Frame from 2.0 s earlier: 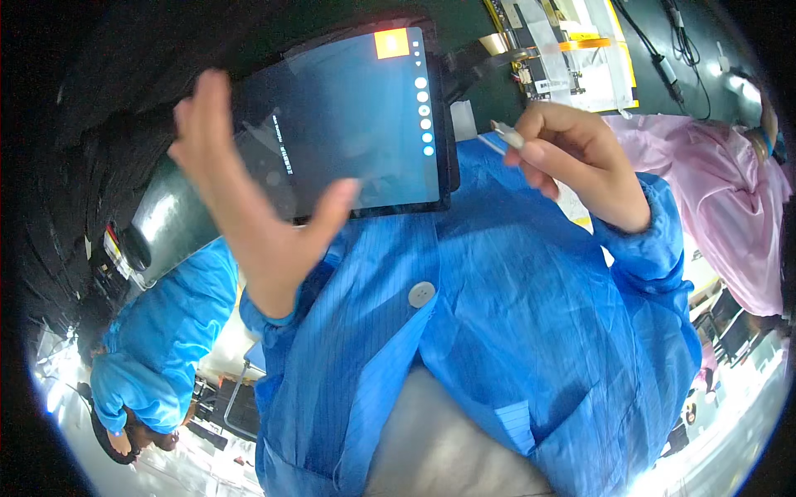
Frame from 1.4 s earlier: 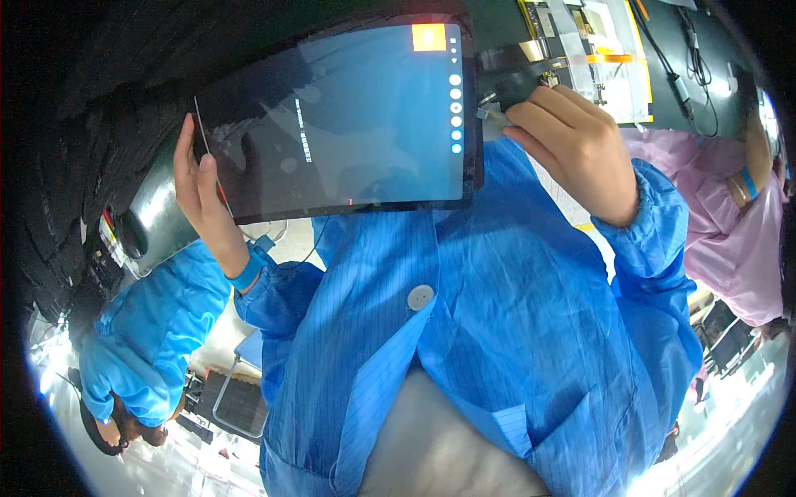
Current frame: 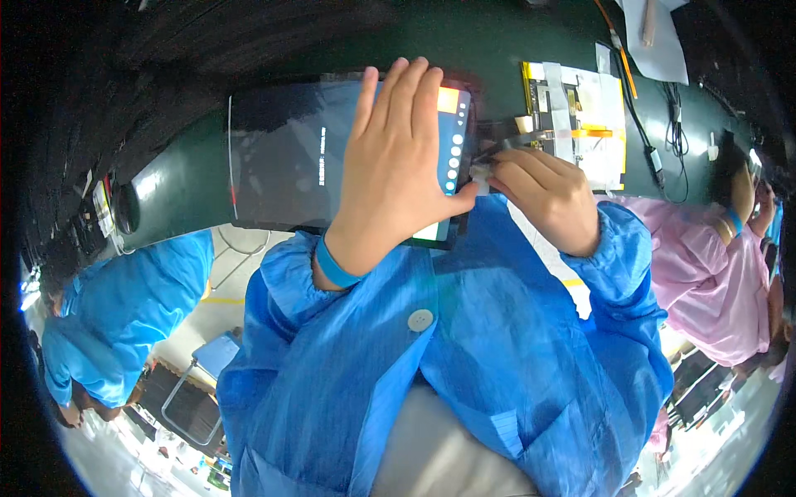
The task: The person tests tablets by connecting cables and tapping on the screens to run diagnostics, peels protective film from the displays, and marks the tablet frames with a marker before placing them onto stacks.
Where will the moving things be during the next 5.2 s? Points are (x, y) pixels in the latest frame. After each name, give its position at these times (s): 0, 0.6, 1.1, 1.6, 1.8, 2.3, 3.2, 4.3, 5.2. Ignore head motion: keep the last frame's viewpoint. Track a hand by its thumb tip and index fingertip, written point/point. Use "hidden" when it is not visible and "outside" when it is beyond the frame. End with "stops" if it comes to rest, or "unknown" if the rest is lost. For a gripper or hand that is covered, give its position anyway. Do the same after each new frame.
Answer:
gray cable with plug: (483, 174) (485, 178) (617, 228) hidden hidden hidden hidden hidden hidden
black USB adapter cable: (653, 158) (653, 158) (653, 158) hidden hidden hidden (610, 200) hidden (599, 207)
left hand: (466, 178)/(442, 75) (460, 177)/(440, 75) (412, 227)/(389, 101) (301, 233)/(249, 188) (339, 237)/(297, 192) (346, 240)/(323, 218) (197, 158)/(197, 119) (202, 170)/(200, 134) (200, 200)/(190, 172)
right hand: (509, 193)/(506, 178) (513, 200)/(514, 185) (612, 235)/(609, 241) (637, 75)/(644, 62) (634, 60)/(635, 44) (661, 96)/(662, 82) (512, 187)/(524, 180) (522, 180)/(545, 175) outside

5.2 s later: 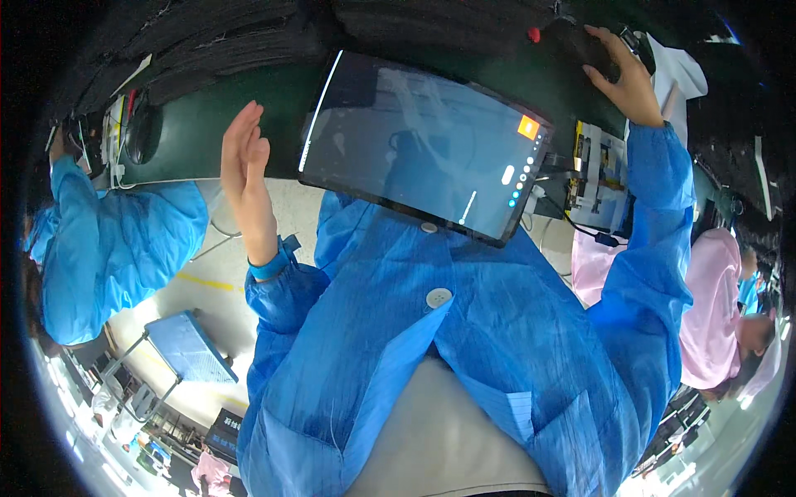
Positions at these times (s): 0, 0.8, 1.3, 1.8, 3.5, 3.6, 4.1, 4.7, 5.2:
tablet with black frame: (423, 147) (423, 147) (410, 144) (402, 146) (423, 148) (454, 151) (454, 151) (446, 148) (423, 147)
black computer mouse: (582, 50) (596, 52) hidden hidden hidden hidden hidden hidden (601, 51)
left hand: (257, 139)/(253, 107) (277, 139)/(268, 105) (532, 195)/(552, 110) (517, 155)/(547, 114) (524, 203)/(556, 109) (515, 209)/(549, 78) (332, 95)/(324, 47) (336, 99)/(324, 54) (308, 107)/(309, 63)
right hand: (591, 65)/(589, 29) (606, 66)/(608, 33) (545, 205)/(555, 197) (549, 214)/(551, 200) (556, 225)/(563, 216) (568, 225)/(554, 239) (548, 220)/(553, 210) (551, 212)/(555, 205) (547, 220)/(550, 208)

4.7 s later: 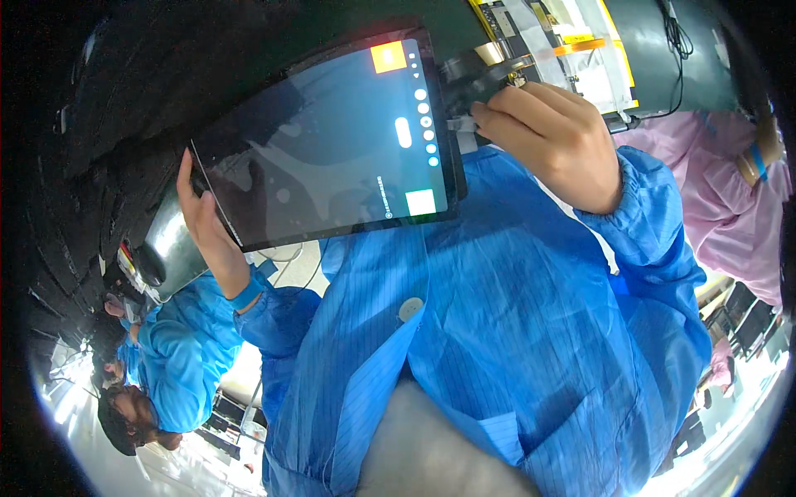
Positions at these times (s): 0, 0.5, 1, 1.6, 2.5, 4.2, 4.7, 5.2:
tablet with black frame: (330, 147) (308, 162) (304, 161) (304, 161) (315, 153) (315, 141) stops
black USB adapter cable: (622, 125) (625, 130) (605, 130) (605, 130) (623, 130) hidden hidden (657, 68)
left hand: (209, 190)/(189, 151) (203, 206)/(185, 167) (194, 202)/(195, 165) (197, 208)/(190, 175) (435, 152)/(365, 38) (449, 195)/(454, 179) (398, 340)/(365, 243) (494, 65)/(515, 44)
right hand: (504, 137)/(501, 126) (498, 155)/(490, 138) unknown

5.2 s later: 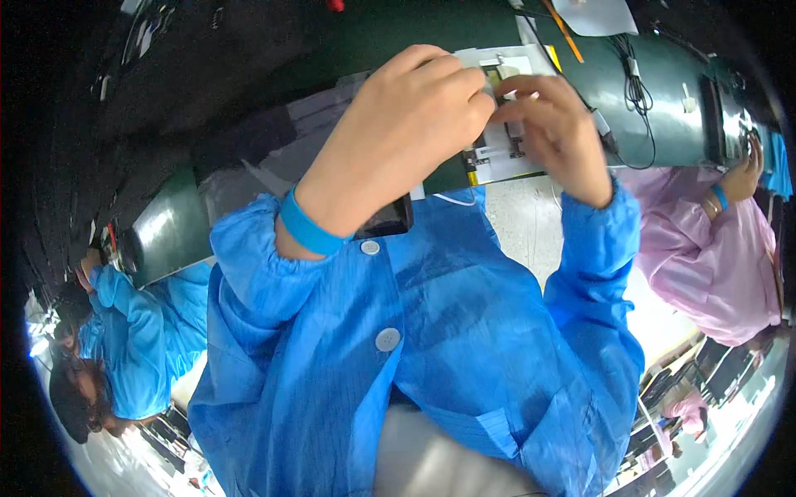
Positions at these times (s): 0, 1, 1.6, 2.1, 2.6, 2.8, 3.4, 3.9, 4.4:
tablet with black frame: (305, 162) (305, 162) (309, 174) (255, 204) (261, 187) (293, 180) (281, 170) (298, 191) (295, 184)
left hand: (456, 122)/(473, 106) (440, 105)/(463, 79) (324, 248)/(319, 191) (219, 260)/(211, 255) (242, 173)/(247, 139) (295, 129)/(305, 100) (276, 263)/(213, 185) (294, 244)/(213, 189) (284, 234)/(206, 178)
right hand: (528, 127)/(507, 117) (525, 145)/(507, 124) (441, 199)/(425, 170) (477, 210)/(465, 133) (405, 193)/(367, 158) (387, 196)/(346, 155) (390, 44)/outside outside outside

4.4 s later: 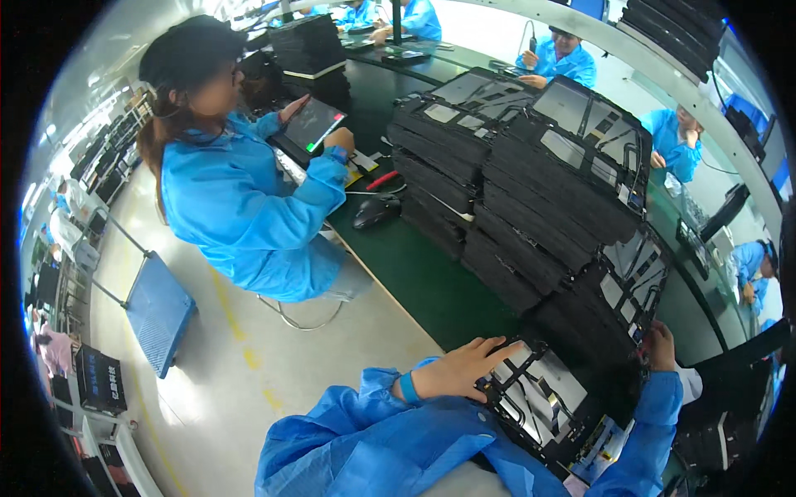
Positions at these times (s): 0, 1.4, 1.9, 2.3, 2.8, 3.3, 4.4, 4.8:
tablet with black frame: (537, 400) (539, 402) (528, 403) (537, 404) (562, 420) (658, 432) (652, 289) (663, 284)
red marker: hidden (568, 478) (578, 480) (547, 496) outside outside (691, 314) (649, 359)
left hand: (484, 399)/(524, 343) (490, 348)/(499, 327) (499, 351)/(503, 326) (502, 367)/(515, 333) (520, 398)/(530, 351) (616, 406)/(628, 371) (572, 417)/(588, 405) (623, 446)/(669, 312)
right hand: (653, 333)/(652, 324) (559, 446)/(560, 460) (573, 456)/(571, 466) (558, 468)/(553, 467) (574, 490)/(588, 488) (679, 482)/(689, 469) (683, 312)/(683, 316) (646, 333)/(654, 322)

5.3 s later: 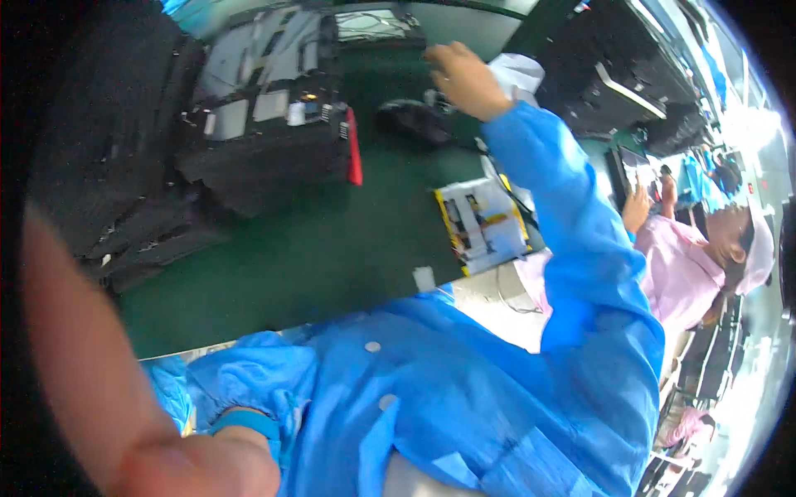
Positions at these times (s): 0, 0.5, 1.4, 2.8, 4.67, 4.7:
tablet with black frame: (267, 75) (267, 75) (253, 86) (328, 44) (346, 279) (349, 278)
right hand: (437, 73)/(431, 55) (455, 80)/(449, 76) (357, 35)/(343, 44) (448, 3)/(422, 15) (394, 357)/(375, 339) (390, 361)/(369, 343)

